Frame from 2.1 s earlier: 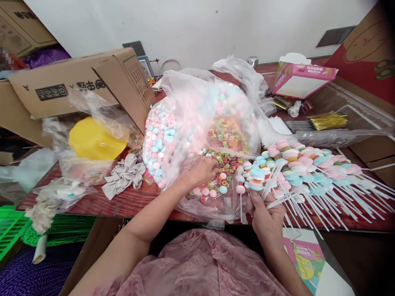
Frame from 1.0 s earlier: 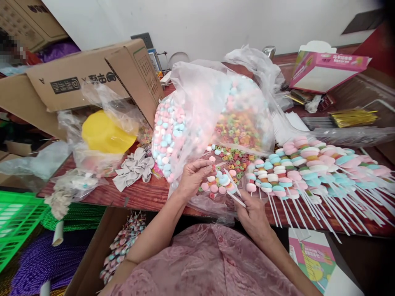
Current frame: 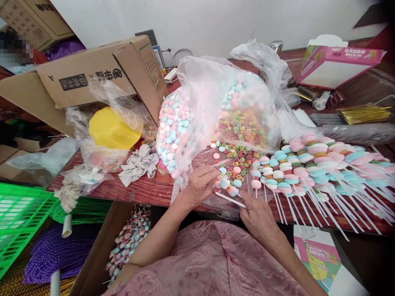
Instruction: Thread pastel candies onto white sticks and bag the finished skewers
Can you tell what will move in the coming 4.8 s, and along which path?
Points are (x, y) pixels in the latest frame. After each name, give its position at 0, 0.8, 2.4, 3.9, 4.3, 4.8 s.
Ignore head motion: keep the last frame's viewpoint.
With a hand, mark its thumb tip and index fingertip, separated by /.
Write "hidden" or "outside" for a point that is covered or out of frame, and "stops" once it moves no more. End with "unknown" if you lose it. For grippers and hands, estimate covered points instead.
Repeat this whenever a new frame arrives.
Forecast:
pastel candy skewer with orange ring: (227, 187) (225, 187) (262, 179) (230, 180) (228, 179) (235, 177)
bunch of white sticks: (232, 200) (234, 197) (282, 195) (239, 189) (239, 188) (246, 191)
light blue round candy: hidden hidden hidden (218, 166) (215, 164) (226, 167)
left hand: (217, 178)/(223, 176) (216, 181)/(222, 178) (222, 152)/(221, 157) (221, 171)/(219, 165) (218, 167)/(216, 163) (223, 171)/(228, 168)
right hand: (246, 207)/(235, 202) (235, 202)/(230, 205) (260, 193)/(254, 189) (242, 198)/(233, 196) (238, 196)/(229, 192) (241, 194)/(229, 187)

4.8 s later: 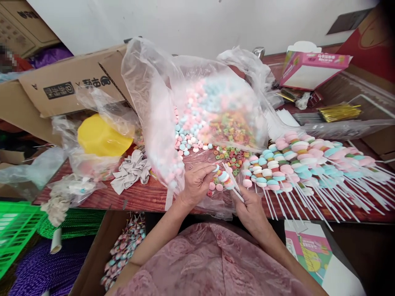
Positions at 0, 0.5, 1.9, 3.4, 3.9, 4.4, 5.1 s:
pastel candy skewer with orange ring: (226, 178) (242, 177) (223, 187) (339, 157) hidden hidden hidden
bunch of white sticks: (237, 191) (253, 182) (237, 205) (321, 170) (314, 154) (336, 222) (249, 203)
left hand: (214, 173)/(219, 169) (208, 177)/(213, 177) (212, 179)/(213, 174) unknown
right hand: (233, 195)/(221, 188) (247, 192)/(239, 189) (243, 207)/(230, 199) (369, 189)/(345, 179) (349, 170)/(338, 162) (321, 213)/(283, 198) (239, 204)/(232, 197)

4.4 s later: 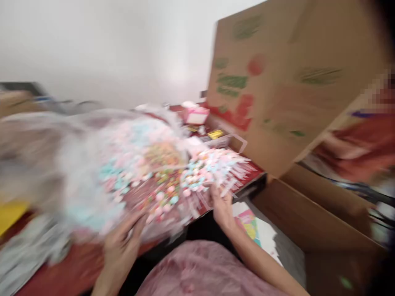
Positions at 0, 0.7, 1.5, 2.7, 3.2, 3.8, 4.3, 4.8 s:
bunch of white sticks: (220, 189) (188, 208) (193, 204) (195, 206) (196, 204) (196, 202) (179, 201) (172, 209)
pink round candy: hidden hidden hidden hidden hidden hidden (136, 202) (145, 192)
left hand: (146, 224)/(146, 217) (133, 230)/(139, 224) (127, 225)/(130, 224) (116, 223)/(126, 211) (116, 214)/(120, 208) (128, 211)/(132, 216) (139, 202)/(132, 191) (148, 194)/(143, 189)
right hand: (213, 187)/(200, 190) (181, 213)/(177, 211) (183, 211)/(180, 209) (185, 213)/(182, 213) unknown

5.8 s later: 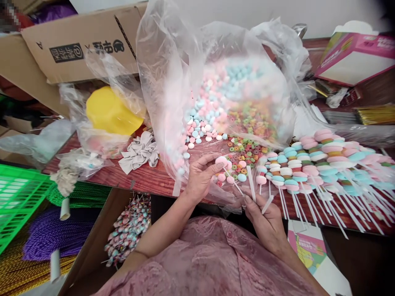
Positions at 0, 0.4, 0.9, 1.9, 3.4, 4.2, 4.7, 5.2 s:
bunch of white sticks: (256, 191) (258, 196) (254, 191) (252, 188) (276, 193) (280, 197) (282, 199) (249, 188)
white skewer stick: (238, 188) (238, 191) (238, 190) (237, 185) (256, 183) (260, 185) (263, 186) (234, 183)
pink round candy: (221, 163) (219, 167) (222, 165) (229, 163) (257, 187) hidden hidden (235, 185)
blue round candy: hidden hidden hidden (226, 161) (256, 182) (259, 181) (262, 181) (233, 181)
left hand: (225, 165)/(220, 156) (223, 173)/(217, 161) (227, 171)/(223, 163) (233, 170)/(231, 158) (218, 156)/(222, 158) unknown
right hand: (245, 199)/(235, 188) (245, 204)/(237, 196) (244, 200)/(236, 197) (242, 194)/(234, 188) (255, 195)/(251, 189) unknown

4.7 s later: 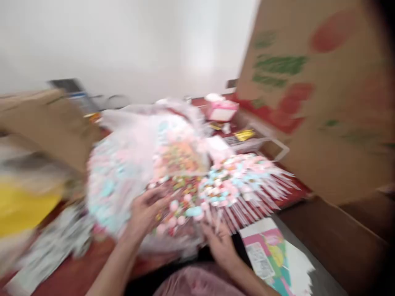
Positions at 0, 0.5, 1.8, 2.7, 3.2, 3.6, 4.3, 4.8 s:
bunch of white sticks: (214, 220) (188, 225) (202, 219) (202, 218) (209, 214) stops
white skewer stick: (199, 215) (175, 227) (190, 219) (191, 219) (196, 215) stops
pink round candy: hidden (177, 229) (192, 222) (192, 221) (198, 216) stops
blue round candy: (197, 211) (175, 224) (189, 217) (189, 217) (195, 212) stops
right hand: (198, 225)/(192, 230) (179, 236)/(186, 250) (194, 231)/(191, 230) (194, 230)/(192, 234) (197, 226)/(194, 224) stops

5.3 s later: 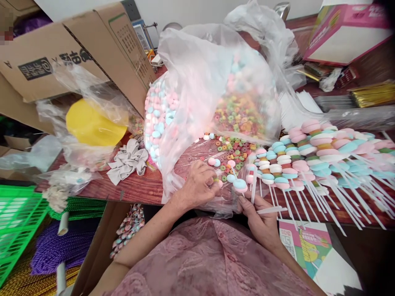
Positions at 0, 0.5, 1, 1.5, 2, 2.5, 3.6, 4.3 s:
bunch of white sticks: (258, 197) (243, 195) (236, 202) (238, 203) (266, 192) (283, 195) (241, 196) (235, 193)
white skewer stick: (240, 187) (229, 188) (226, 191) (227, 192) (250, 182) (264, 184) (230, 192) (224, 189)
pink round candy: (241, 189) (231, 191) (227, 193) (228, 195) (251, 186) (265, 188) (232, 195) (225, 191)
blue round candy: (239, 184) (228, 187) (225, 189) (226, 190) (249, 181) (264, 182) (229, 190) (223, 187)
green candy ring: hidden (205, 169) (211, 174) (215, 177) (245, 175) (260, 178) (224, 186) (218, 182)
left hand: (220, 182)/(217, 184) (207, 173)/(209, 164) (211, 179)/(213, 174) (216, 178)/(213, 163) (209, 183)/(214, 183) (187, 150)/(187, 141) (174, 164)/(177, 163) (198, 169)/(201, 157)
right hand: (241, 198)/(234, 197) (234, 203)/(225, 199) (237, 205)/(224, 199) (235, 204)/(224, 199) (247, 195)/(243, 199) (262, 199)/(258, 190) (234, 206)/(226, 203) (230, 203)/(222, 202)

